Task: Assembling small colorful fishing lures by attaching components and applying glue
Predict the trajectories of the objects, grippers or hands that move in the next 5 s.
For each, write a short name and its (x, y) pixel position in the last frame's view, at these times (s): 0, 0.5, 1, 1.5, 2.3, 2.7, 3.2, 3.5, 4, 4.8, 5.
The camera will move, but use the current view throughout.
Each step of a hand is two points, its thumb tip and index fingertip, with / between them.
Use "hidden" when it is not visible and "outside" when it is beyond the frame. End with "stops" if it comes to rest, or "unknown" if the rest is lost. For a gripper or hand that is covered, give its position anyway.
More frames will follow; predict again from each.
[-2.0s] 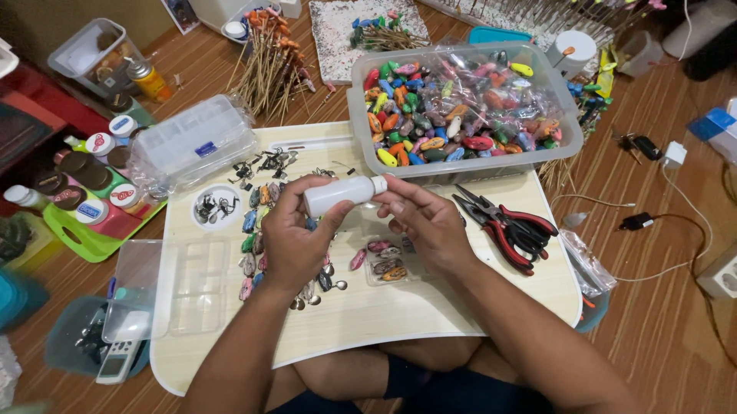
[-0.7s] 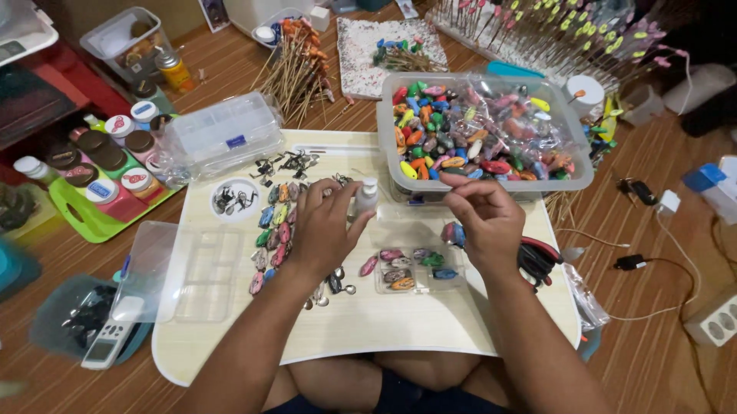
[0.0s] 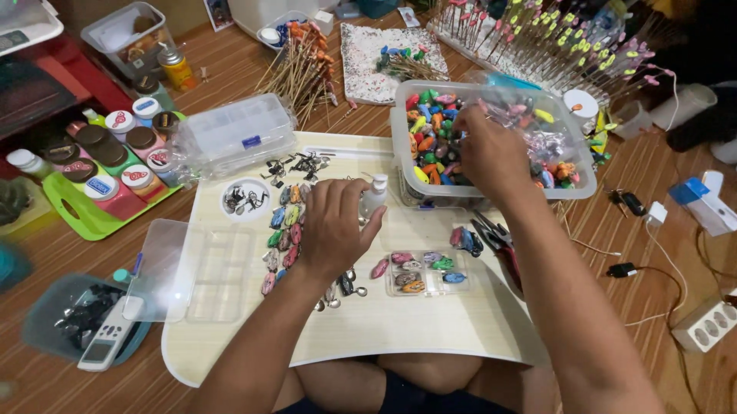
green lure body: hidden hidden (431, 183) (386, 226) (389, 233) (386, 232) (386, 236) (388, 235) (386, 229) (396, 226) (395, 228)
black lure body: hidden hidden hidden (432, 205) (417, 227) (413, 225) (418, 226) (421, 226) (438, 248) (427, 286) (434, 283)
left hand: (386, 205)/(368, 182) (395, 215)/(385, 199) (410, 235)/(405, 203) (402, 226)/(395, 214) (410, 240)/(413, 217) (409, 236)/(413, 222) (411, 236)/(416, 223) (412, 236)/(419, 217) (387, 232)/(412, 204) (410, 235)/(397, 209) (409, 237)/(402, 206)
right hand: (468, 141)/(462, 126) (473, 149)/(486, 145) (447, 197)/(467, 195) (442, 209)/(467, 209) (416, 227)/(431, 217) (421, 228)/(423, 227) (420, 231)/(417, 231) (425, 232)/(429, 220) (443, 245)/(440, 245) (432, 276)/(438, 268) (427, 239)/(428, 231)

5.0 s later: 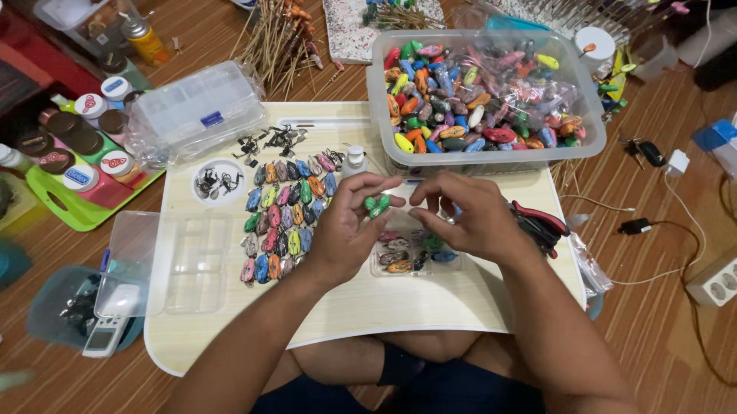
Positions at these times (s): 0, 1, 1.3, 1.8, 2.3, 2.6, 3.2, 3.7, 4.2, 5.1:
green lure body: (375, 205) (392, 214) (423, 177) hidden hidden hidden (491, 121) stops
dark olive lure body: hidden hidden hidden hidden (446, 101) (448, 121) (415, 174) (383, 194) stops
left hand: (393, 213)/(383, 179) (395, 222)/(391, 198) (401, 218)/(382, 180) (396, 209)/(379, 182) (388, 207)/(380, 180) (391, 205)/(382, 183) (395, 215)/(388, 188) (372, 198)/(372, 175) (392, 208)/(385, 188) (392, 208)/(387, 183)
right hand: (414, 212)/(413, 204) (404, 216)/(408, 192) (427, 188)/(446, 156) (451, 122)/(458, 104) (456, 112)/(460, 83) (453, 126)/(462, 107) (412, 177)/(437, 147) (392, 206)/(405, 177) (411, 189)/(421, 159) (535, 136)/(567, 120)

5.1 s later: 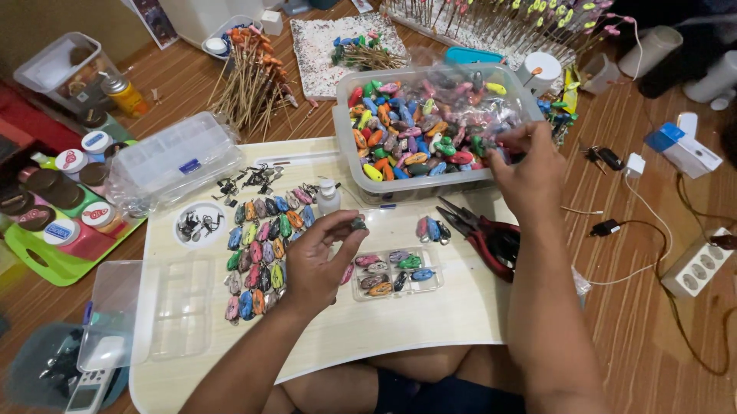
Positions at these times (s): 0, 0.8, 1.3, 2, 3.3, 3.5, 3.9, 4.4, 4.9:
dark gray lure body: (497, 154) (496, 158) (491, 159) (440, 180) (382, 227) (406, 220) (434, 241) (434, 282) (430, 284)
left hand: (363, 235)/(356, 212) (361, 233)/(354, 212) (372, 236)/(363, 214) (412, 182)/(416, 163) (376, 240)/(375, 223) (383, 248)/(384, 224) (417, 301)/(426, 274) (416, 311)/(419, 277) (416, 311)/(416, 276)
right hand: (491, 156)/(516, 141) (501, 162)/(510, 144) (499, 161)/(503, 143) (436, 184)/(439, 159) (385, 236)/(392, 230) (404, 224)/(400, 216) (442, 245)/(433, 237) (442, 292)/(433, 280) (438, 293)/(433, 286)

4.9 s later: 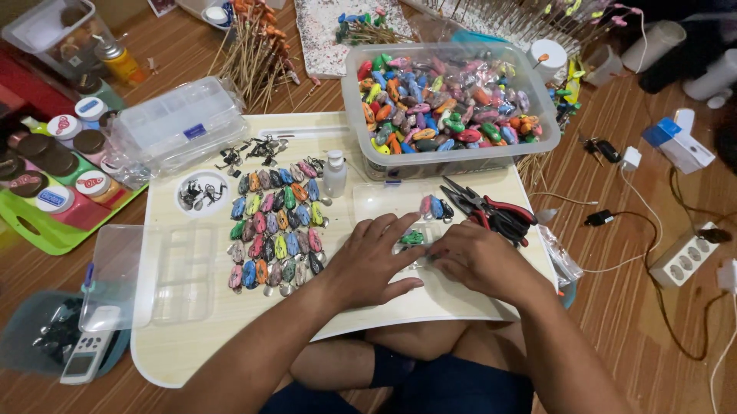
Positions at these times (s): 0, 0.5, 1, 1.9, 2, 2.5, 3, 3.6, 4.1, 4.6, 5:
left hand: (421, 281)/(422, 249) (400, 230)/(402, 213) (381, 208)/(385, 189) (389, 209)/(394, 193) (389, 209)/(395, 194) (389, 209)/(395, 194) (386, 211)/(390, 196) (372, 210)/(379, 196) (369, 204)/(376, 189) stops
right hand: (442, 265)/(438, 258) (444, 242)/(439, 231) (440, 136)/(441, 119) (439, 142)/(436, 123) (439, 142)/(438, 122) (440, 142)/(439, 123) (436, 144)/(432, 122) (397, 105)/(386, 74) (430, 113)/(426, 77) (418, 111)/(416, 78) (386, 117)/(370, 82)

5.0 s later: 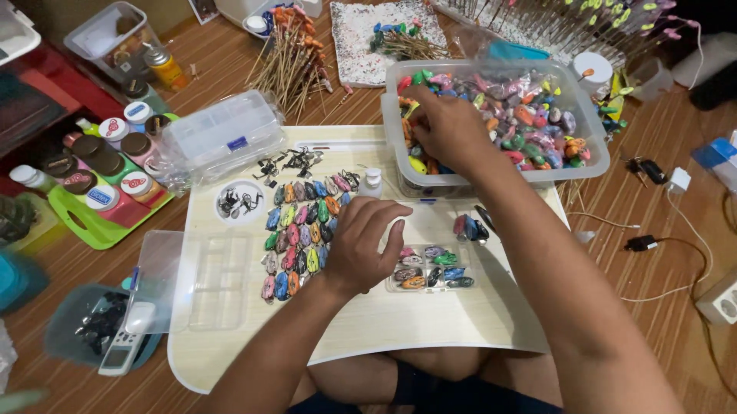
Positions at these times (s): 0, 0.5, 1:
pinkish-red lure body: hidden (436, 124) (420, 209)
left hand: (401, 221)/(412, 208) (399, 221)/(409, 209) (415, 226)/(408, 192)
right hand: (420, 131)/(407, 96) (447, 128)/(445, 96) (432, 219)/(457, 173)

